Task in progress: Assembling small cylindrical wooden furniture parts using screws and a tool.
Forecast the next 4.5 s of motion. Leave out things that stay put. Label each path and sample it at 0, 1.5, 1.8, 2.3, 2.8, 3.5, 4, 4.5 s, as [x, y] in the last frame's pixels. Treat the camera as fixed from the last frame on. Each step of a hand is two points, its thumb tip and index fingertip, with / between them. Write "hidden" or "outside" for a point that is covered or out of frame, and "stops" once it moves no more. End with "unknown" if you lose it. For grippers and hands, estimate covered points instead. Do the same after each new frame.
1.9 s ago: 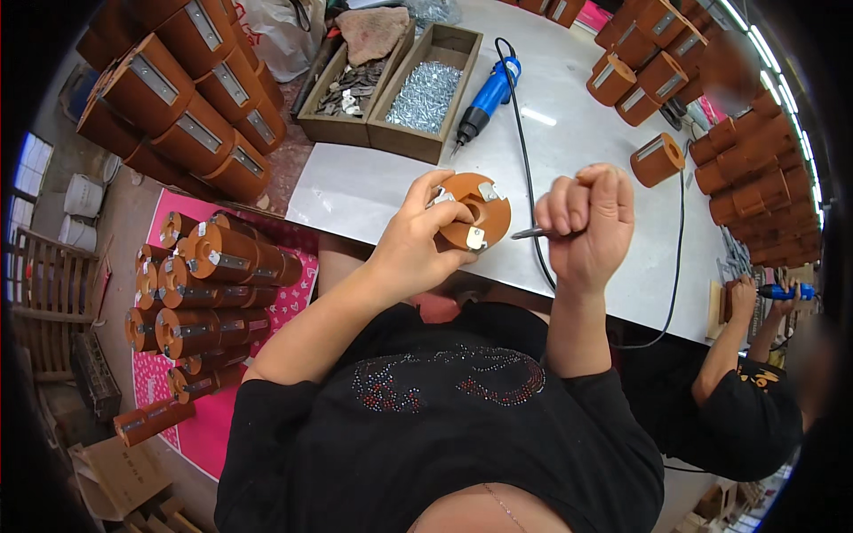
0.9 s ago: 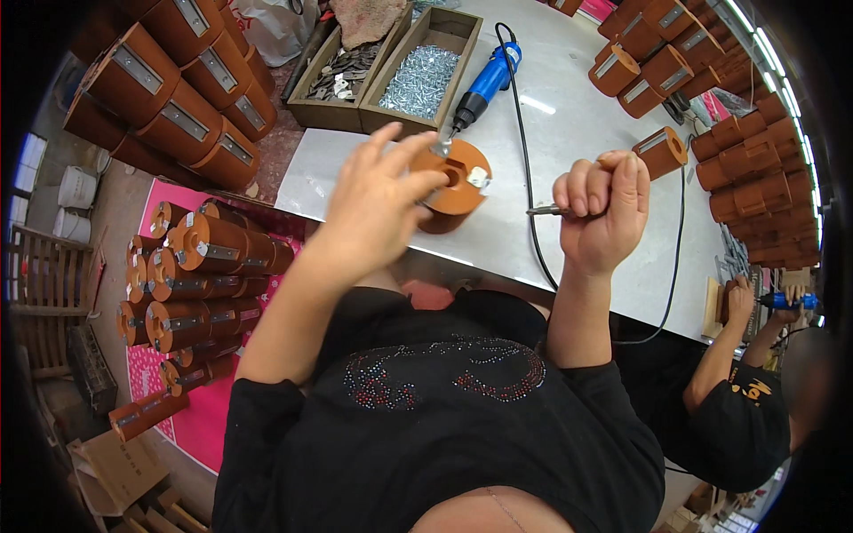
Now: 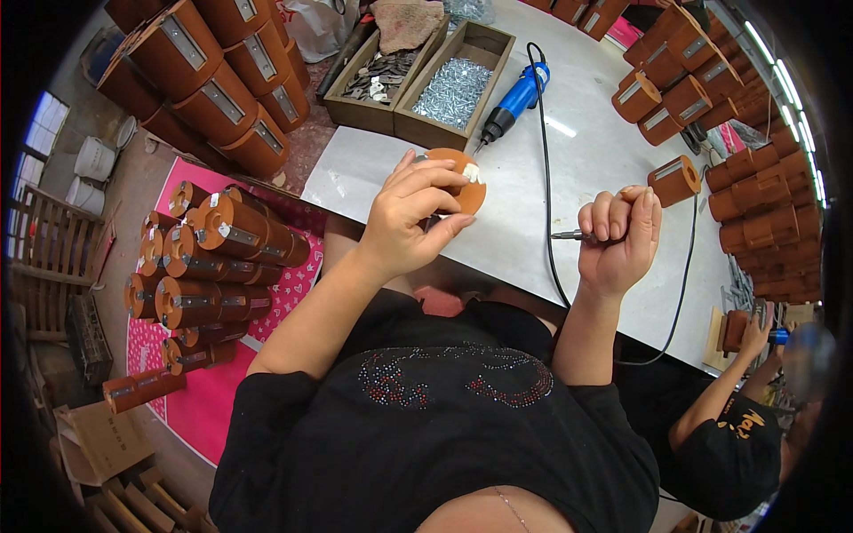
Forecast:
brown wooden cylinder with metal brackets: [450, 185] [428, 173] [462, 191] [457, 190] [450, 223] hidden hidden hidden
thin metal rod tool: [572, 236] [562, 244] [528, 220] [475, 206] hidden hidden hidden hidden
left hand: [464, 224]/[451, 210] [436, 197]/[429, 178] [467, 229]/[466, 207] [475, 229]/[473, 199] [464, 229]/[460, 205] [462, 225]/[448, 179] [456, 227]/[445, 180] [457, 229]/[458, 193]
right hand: [651, 196]/[628, 195] [633, 201]/[611, 202] [614, 166]/[588, 163] [521, 132]/[495, 144] [469, 148]/[457, 154] [404, 165]/[426, 149] [407, 153]/[425, 156] [438, 140]/[437, 152]

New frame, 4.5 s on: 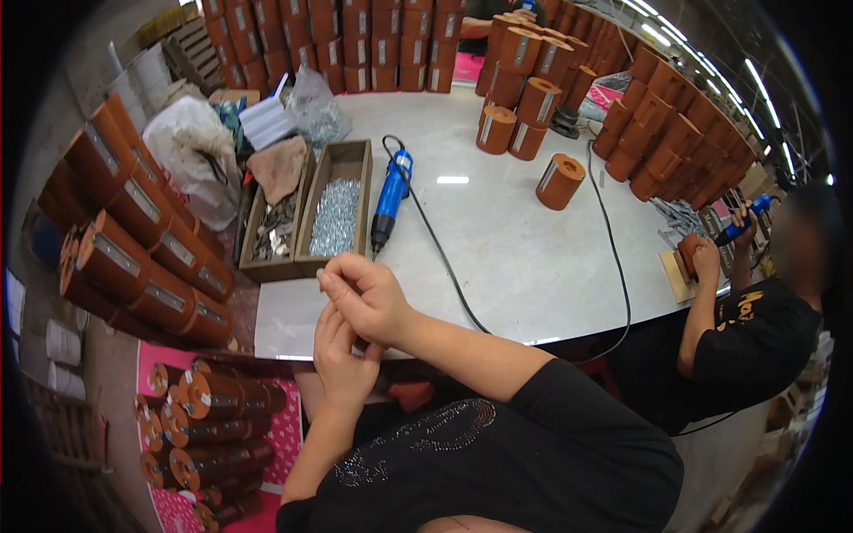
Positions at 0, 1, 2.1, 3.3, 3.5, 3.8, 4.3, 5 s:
brown wooden cylinder with metal brackets: hidden [372, 329] [369, 309] [369, 313] [366, 315] [378, 307] [370, 317] [173, 485]
thin metal rod tool: hidden hidden [424, 298] [454, 315] [466, 317] [553, 156] [471, 330] [491, 276]
left hand: [377, 334]/[364, 307] [376, 330]/[365, 311] [383, 328]/[384, 316] [385, 324]/[385, 312] [381, 327]/[383, 314] [383, 318]/[385, 304] [376, 338]/[360, 306] [224, 507]/[171, 502]
right hand: [323, 281]/[328, 289] [332, 286]/[332, 290] [447, 226]/[434, 248] [470, 237]/[460, 257] [484, 238]/[475, 254] [582, 87]/[578, 83] [458, 271]/[449, 257] [492, 206]/[468, 182]

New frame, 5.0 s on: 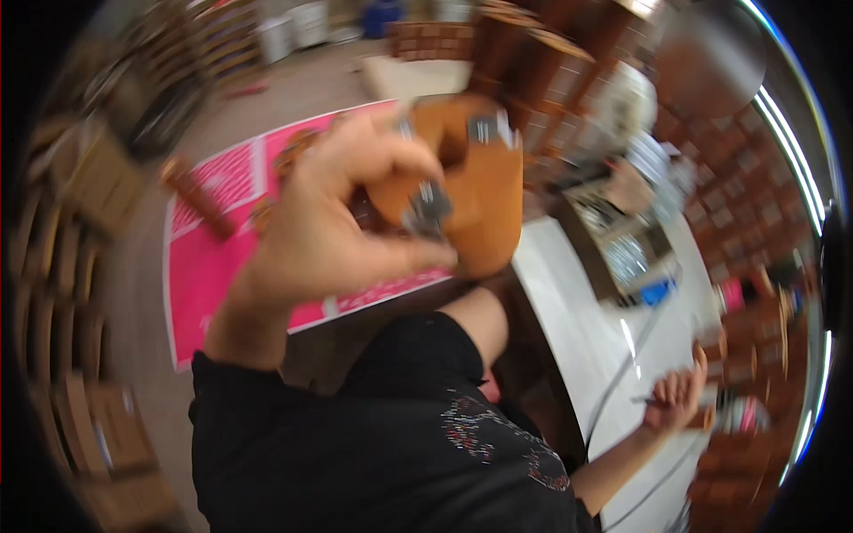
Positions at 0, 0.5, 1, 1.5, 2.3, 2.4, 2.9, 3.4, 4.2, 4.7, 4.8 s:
brown wooden cylinder with metal brackets: [450, 184] [128, 197] [154, 158] [156, 163] [159, 163] [159, 163] [159, 163] [167, 154] [157, 161] stops
thin metal rod tool: [646, 401] [650, 373] [652, 341] [657, 342] [661, 350] [661, 351] [663, 352] [660, 358] [658, 373] [661, 411] [660, 412]
left hand: [431, 253]/[425, 180] [128, 196]/[112, 194] [157, 150]/[144, 147] [159, 155]/[147, 156] [161, 155]/[149, 156] [161, 155]/[149, 156] [161, 155]/[150, 156] [168, 148]/[155, 146] outside outside outside

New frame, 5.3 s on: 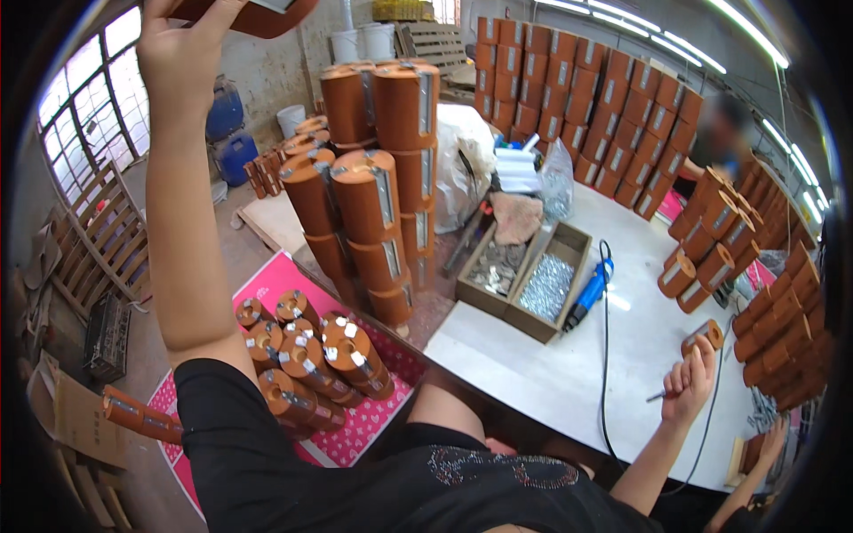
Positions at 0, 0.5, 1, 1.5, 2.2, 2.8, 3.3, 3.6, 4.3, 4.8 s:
brown wooden cylinder with metal brackets: [260, 11] [557, 368] [569, 378] [567, 376] [558, 381] [565, 373] [568, 375] [558, 360] [567, 376] [566, 374]
thin metal rod tool: [658, 396] [661, 417] [626, 398] [587, 383] hidden hidden [625, 366] [631, 386] [599, 384] hidden
left hand: outside [552, 399]/[563, 371] [567, 405]/[572, 384] [569, 403]/[573, 384] [570, 402]/[574, 384] [568, 403]/[571, 387] [557, 397]/[569, 382] [557, 389]/[561, 364] [574, 401]/[573, 387] [575, 399]/[577, 383]
right hand: [700, 350]/[698, 335] [701, 377]/[701, 357] [672, 364]/[669, 345] [624, 351]/[620, 336] [581, 352]/[579, 335] [590, 360]/[589, 356] [658, 352]/[656, 335] [670, 351]/[666, 341] [630, 349]/[628, 339] [615, 348]/[615, 338]

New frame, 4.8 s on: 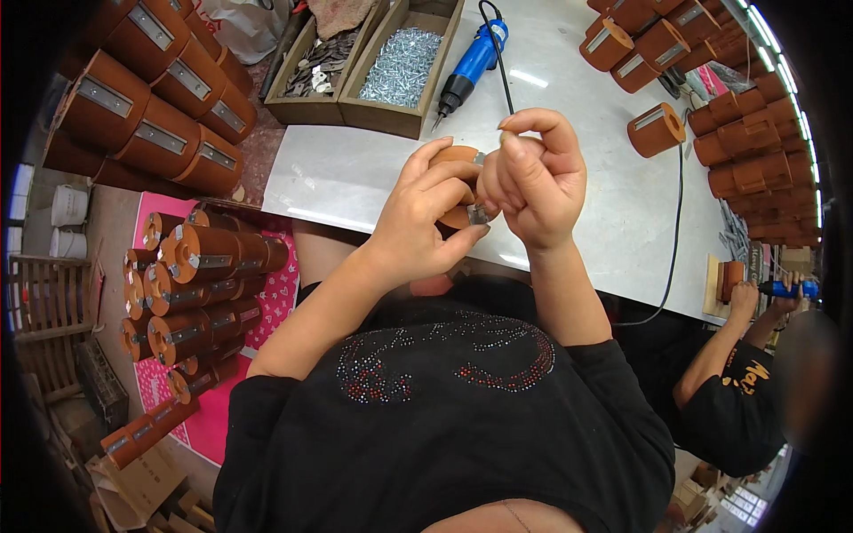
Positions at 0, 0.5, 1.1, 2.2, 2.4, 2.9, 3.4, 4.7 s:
brown wooden cylinder with metal brackets: [460, 187] [451, 222] hidden hidden hidden [468, 181] [447, 164] [460, 192]
thin metal rod tool: hidden hidden hidden hidden hidden hidden [555, 196] [484, 219]
left hand: [476, 227]/[471, 204] [471, 236]/[466, 214] [469, 230]/[473, 195] [444, 225]/[446, 191] [447, 225]/[445, 189] [456, 220]/[457, 178] [450, 210]/[445, 173] [475, 234]/[476, 206]
right hand: [513, 144]/[509, 126] [459, 186]/[445, 157] [433, 158]/[441, 150] [439, 147]/[437, 153] [446, 144]/[444, 152] [426, 197]/[425, 196] [645, 165]/[629, 156] [535, 150]/[514, 154]

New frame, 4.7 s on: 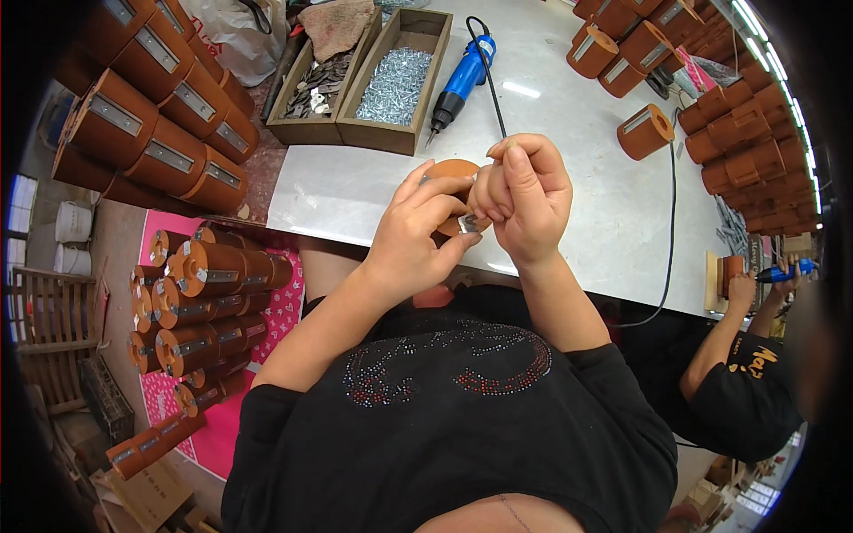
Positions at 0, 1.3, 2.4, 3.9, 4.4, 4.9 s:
brown wooden cylinder with metal brackets: [453, 197] [462, 200] [474, 175] [186, 395] [159, 418] [159, 418]
thin metal rod tool: [475, 217] hidden [572, 171] [417, 161] [427, 185] [570, 198]
left hand: [470, 237]/[469, 210] [471, 232]/[465, 213] [461, 231]/[470, 220] [186, 393]/[173, 398] unknown
right hand: [517, 150]/[498, 156] [470, 145]/[454, 157] [673, 118]/[646, 117] [428, 44]/[398, 64] [493, 80]/[468, 96] [652, 148]/[632, 151]

